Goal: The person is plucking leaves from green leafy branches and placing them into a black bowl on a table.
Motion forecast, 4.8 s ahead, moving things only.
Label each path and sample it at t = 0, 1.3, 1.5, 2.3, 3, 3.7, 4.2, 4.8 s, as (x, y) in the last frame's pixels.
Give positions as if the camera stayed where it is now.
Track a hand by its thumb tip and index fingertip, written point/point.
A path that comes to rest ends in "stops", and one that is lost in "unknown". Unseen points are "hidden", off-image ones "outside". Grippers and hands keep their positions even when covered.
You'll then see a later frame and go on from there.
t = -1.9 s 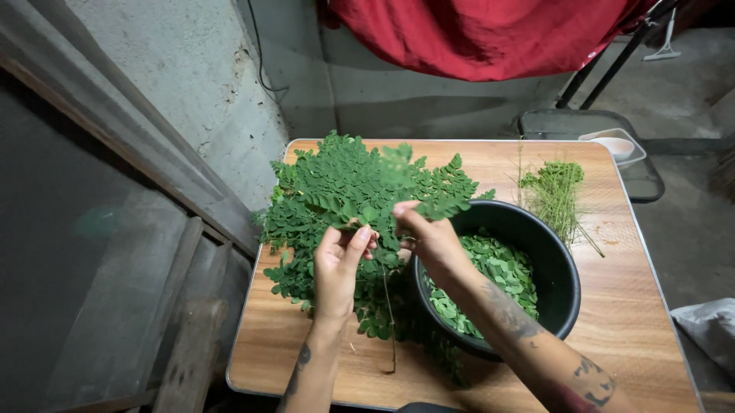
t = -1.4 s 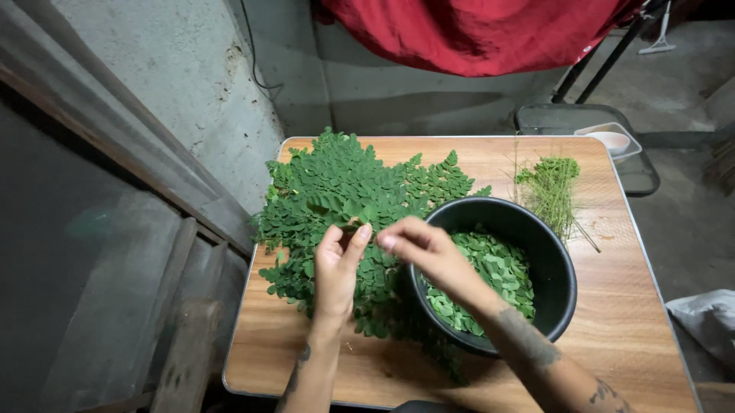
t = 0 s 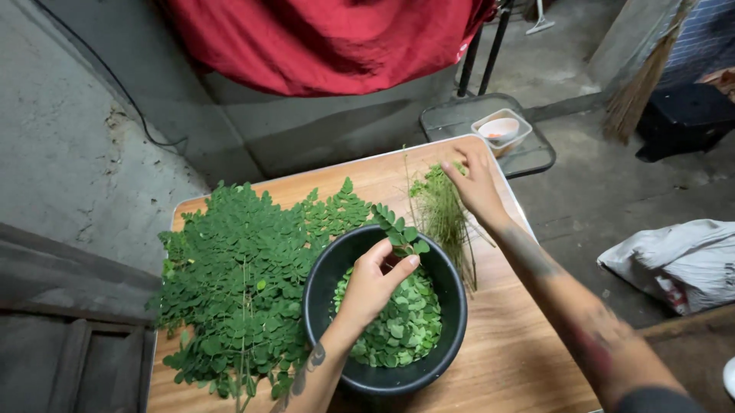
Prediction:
small leafy sprig: (399, 232) (404, 258) (406, 264) (407, 285) (404, 288) (405, 291) stops
left hand: (416, 261)/(408, 260) (411, 305)/(402, 296) (403, 301)/(397, 281) (364, 271)/(367, 272) (367, 275)/(370, 274) (365, 273)/(366, 275) (377, 292)/(375, 287) (389, 291)/(388, 289)
right hand: (446, 166)/(452, 151) (420, 288)/(415, 280) (426, 287)/(421, 283) (425, 300)/(427, 300) (423, 299)/(425, 299) (419, 304)/(421, 302) (420, 300)/(422, 299) (415, 306)/(418, 302)

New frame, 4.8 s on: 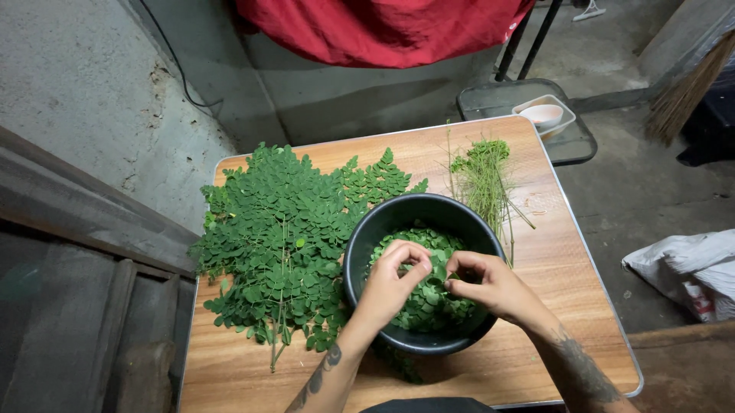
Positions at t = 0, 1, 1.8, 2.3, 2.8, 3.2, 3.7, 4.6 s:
left hand: (428, 266)/(426, 265) (405, 252)/(408, 253) (418, 256)/(419, 254) (416, 264)/(414, 263) (431, 275)/(425, 270) (431, 269)/(427, 263) (404, 244)/(405, 245) (423, 256)/(427, 252)
right hand: (449, 285)/(452, 282) (456, 271)/(450, 267) (458, 267)/(457, 269) (463, 265)/(463, 265) (461, 266)/(462, 267) (459, 266)/(460, 267) (454, 268)/(457, 272) (449, 280)/(451, 276)

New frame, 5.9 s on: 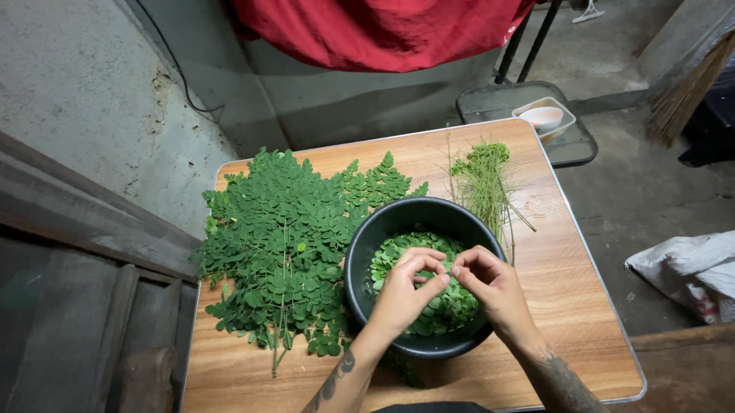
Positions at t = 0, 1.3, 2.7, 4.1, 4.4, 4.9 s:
large leafy branch: (285, 256) (285, 256) (252, 224) (267, 263) stops
forked leafy sprig: hidden hidden hidden (307, 198) (351, 193) (418, 232)
left hand: (448, 279)/(442, 277) (336, 255)/(339, 249) (264, 263)/(260, 266) (309, 199)/(305, 196) (343, 194)/(342, 189) (409, 234)/(406, 228)
right hand: (455, 270)/(457, 271) (466, 242)/(462, 234) (410, 274)/(404, 267) (414, 277)/(409, 273) (401, 286)/(379, 292) (438, 262)/(425, 269)

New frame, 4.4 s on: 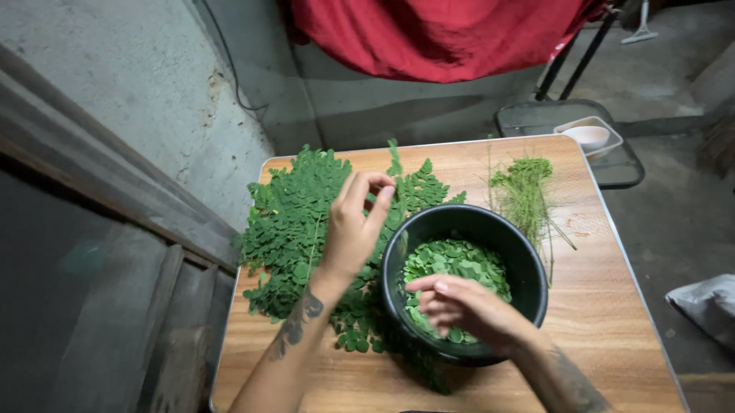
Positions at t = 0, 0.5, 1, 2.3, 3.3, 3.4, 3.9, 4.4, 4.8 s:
forked leafy sprig: (396, 189) (458, 232) (488, 258) (499, 255) (487, 254) (486, 253) (488, 250) (482, 255) (478, 256)
left hand: (389, 190)/(388, 185) (451, 233)/(449, 226) (467, 282)/(466, 270) (468, 270)/(468, 262) (453, 272)/(450, 270) (445, 268)/(444, 267) (463, 274)/(459, 258) (469, 277)/(465, 259) (476, 282)/(467, 262)
right hand: (437, 285)/(413, 290) (475, 265)/(461, 270) (493, 284)/(491, 283) (506, 275)/(506, 271) (499, 269)/(501, 270) (498, 270)/(501, 270) (503, 267)/(504, 268) (495, 268)/(496, 272) (491, 271)/(489, 272)

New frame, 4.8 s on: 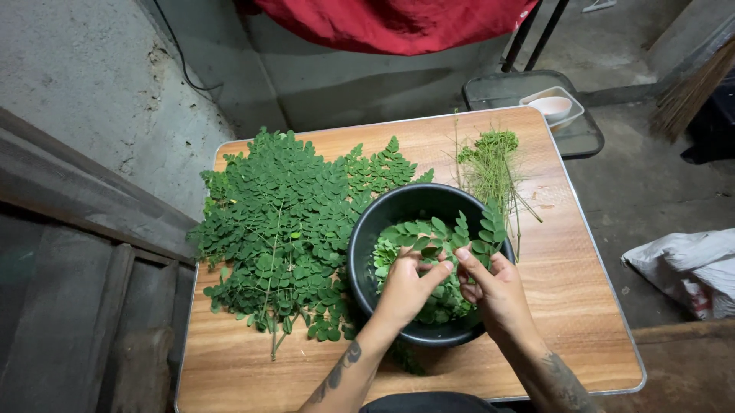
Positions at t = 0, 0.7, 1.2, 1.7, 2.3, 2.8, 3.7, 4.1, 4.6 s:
forked leafy sprig: (452, 239) (458, 240) (459, 242) (461, 242) (461, 243) (466, 242) (478, 240) (491, 238) (498, 238)
left hand: (450, 266)/(442, 246) (415, 251)/(420, 232) (438, 261)/(436, 241) (430, 263)/(428, 237) (428, 259)/(427, 234) (429, 257)/(426, 232) (412, 251)/(409, 257) (414, 254)/(417, 242) (406, 245)/(412, 242)
right hand: (466, 254)/(464, 255) (468, 258)/(470, 261) (470, 260)/(471, 265) (472, 259)/(475, 264) (471, 262)/(471, 265) (476, 260)/(477, 261) (481, 262)/(481, 264) (485, 259)/(486, 262) (490, 258)/(490, 262)

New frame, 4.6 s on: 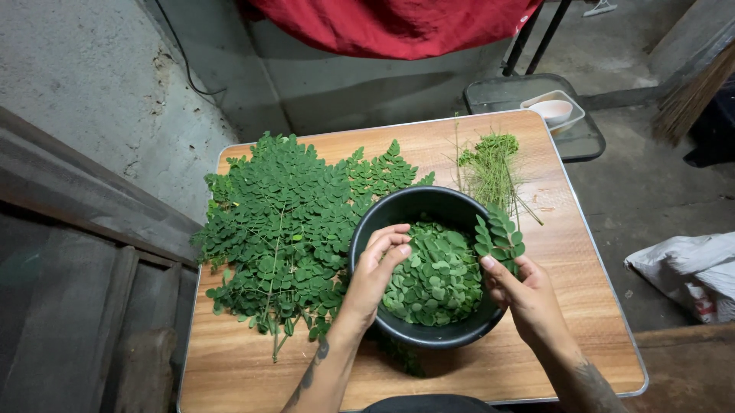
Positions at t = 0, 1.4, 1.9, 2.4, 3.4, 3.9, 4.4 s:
forked leafy sprig: (497, 242) (486, 243) (489, 243) (483, 243) (467, 250) (462, 253) (458, 254)
left hand: (406, 249)/(412, 246) (398, 239)/(399, 247) (389, 245)/(393, 250) (394, 242)/(398, 249) (409, 247)/(411, 253) (430, 275)/(424, 271) (429, 269)/(423, 269)
right hand: (490, 262)/(490, 266) (479, 269)/(478, 267) (483, 267)/(482, 267) (479, 269)/(477, 267) (468, 277)/(461, 267) (464, 278)/(459, 269) (461, 281)/(452, 262)

